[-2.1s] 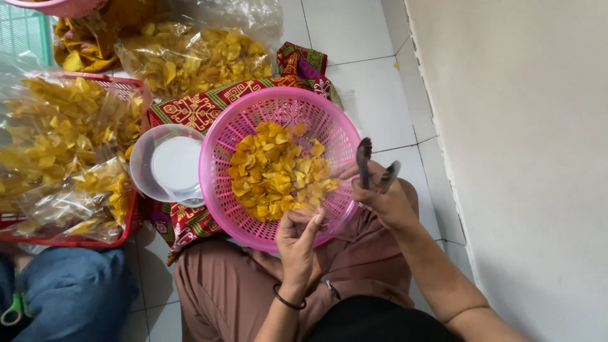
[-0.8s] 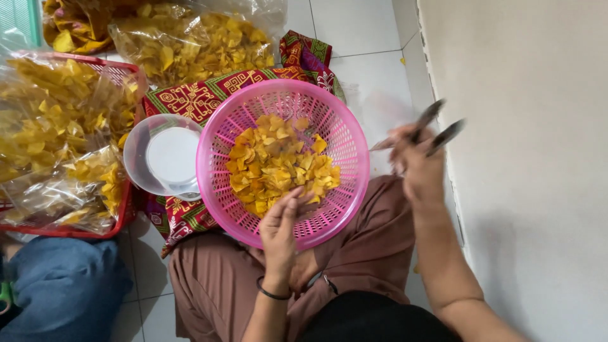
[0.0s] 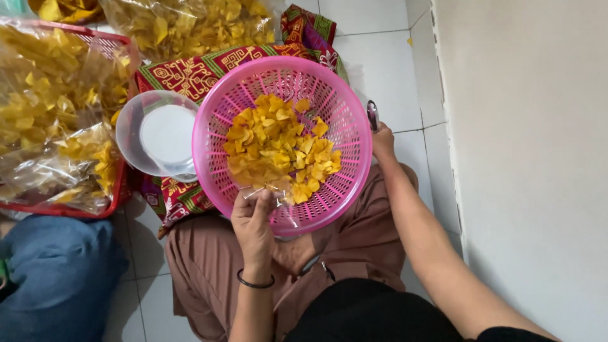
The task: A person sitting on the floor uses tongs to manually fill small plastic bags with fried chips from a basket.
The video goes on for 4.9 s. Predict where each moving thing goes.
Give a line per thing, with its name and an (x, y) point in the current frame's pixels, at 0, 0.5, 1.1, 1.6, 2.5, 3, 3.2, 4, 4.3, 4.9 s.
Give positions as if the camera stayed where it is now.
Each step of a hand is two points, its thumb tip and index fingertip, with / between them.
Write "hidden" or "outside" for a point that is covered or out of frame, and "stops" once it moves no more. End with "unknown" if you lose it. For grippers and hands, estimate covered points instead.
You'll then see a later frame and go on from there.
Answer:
metal tongs: (373, 119) (419, 152) (377, 180) (365, 186) (333, 204) (323, 208) (322, 185) (303, 218) (327, 170) (298, 162)
small clear plastic bag: (266, 188) (269, 191) (278, 180) (288, 177) (292, 177) (297, 179) (268, 178) (246, 197) (185, 223) (205, 216)
left hand: (264, 194)/(265, 199) (282, 193)/(276, 208) (308, 209)/(320, 206) (277, 188)/(284, 183) (321, 199)/(320, 196) (300, 189)/(299, 192) (331, 201)/(332, 204) (263, 192)/(256, 188) (173, 206)/(175, 204) (181, 205)/(183, 200)
right hand: (364, 127)/(368, 131) (393, 151)/(392, 153) (349, 174)/(342, 180) (343, 201)/(351, 174) (337, 221)/(334, 201) (339, 209)/(335, 178) (341, 204)/(340, 167) (324, 231)/(315, 192) (340, 193)/(337, 162) (308, 178)/(310, 148)

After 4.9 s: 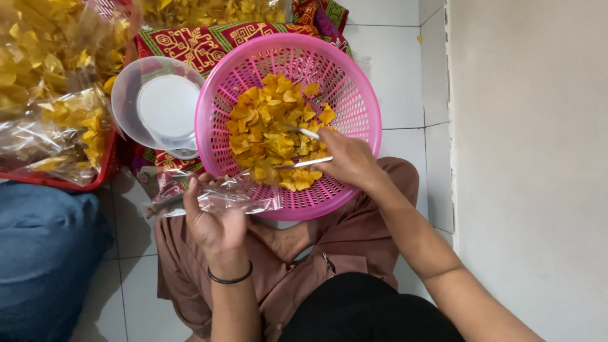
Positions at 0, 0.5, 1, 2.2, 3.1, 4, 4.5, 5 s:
metal tongs: (309, 148) (303, 135) (307, 160) (347, 135) (360, 143) (350, 152) (401, 148) (382, 166)
small clear plastic bag: (214, 193) (201, 191) (197, 193) (198, 196) (200, 194) (204, 192) (252, 167) (256, 162)
yellow fried chip: hidden hidden hidden hidden hidden (321, 154) (343, 146) (319, 169)
left hand: (190, 180)/(192, 174) (184, 183)/(183, 177) (182, 182)/(180, 175) (182, 183)/(180, 176) (183, 181)/(185, 178) (188, 179)/(188, 175) (224, 151)/(223, 146) (252, 146)/(253, 140)
right hand: (317, 166)/(322, 134) (315, 156)/(315, 126) (323, 177)/(319, 143) (342, 154)/(346, 122) (356, 155)/(361, 136) (344, 160)/(349, 144) (415, 152)/(416, 136) (403, 171)/(399, 153)

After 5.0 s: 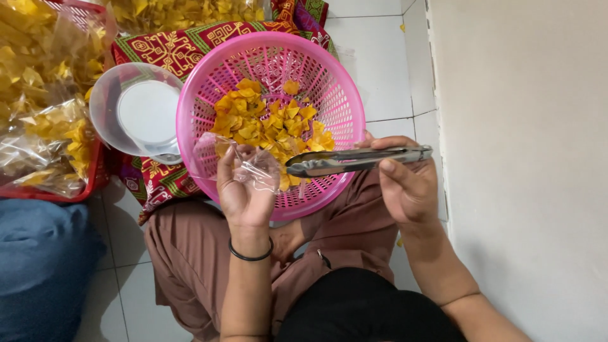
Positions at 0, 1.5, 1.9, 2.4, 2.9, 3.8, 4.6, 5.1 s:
metal tongs: (359, 160) (355, 165) (338, 164) (336, 166) (336, 118) (306, 130) (296, 116) (319, 113)
small clear plastic bag: (237, 164) (240, 161) (263, 150) (264, 155) (228, 165) (225, 168) stops
yellow fried chip: (296, 167) (302, 163) (290, 167) (295, 166) (228, 166) (225, 168) stops
left hand: (231, 149)/(232, 143) (232, 146)/(233, 134) (262, 147)/(263, 131) (262, 150)/(266, 136) (179, 160)/(188, 147) stops
right hand: (380, 164)/(375, 145) (352, 176)/(357, 160) (334, 175)/(340, 160) (335, 182)/(341, 158) (332, 136)/(344, 106) (301, 140)/(300, 123) (292, 131)/(290, 109) (315, 128)/(316, 100)

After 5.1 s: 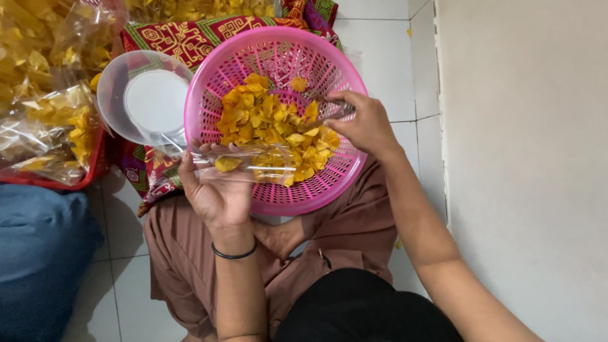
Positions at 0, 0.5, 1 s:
metal tongs: (328, 111) (295, 126) (303, 132)
right hand: (323, 126)/(325, 99) (294, 143)/(298, 112) (299, 145)/(299, 116)

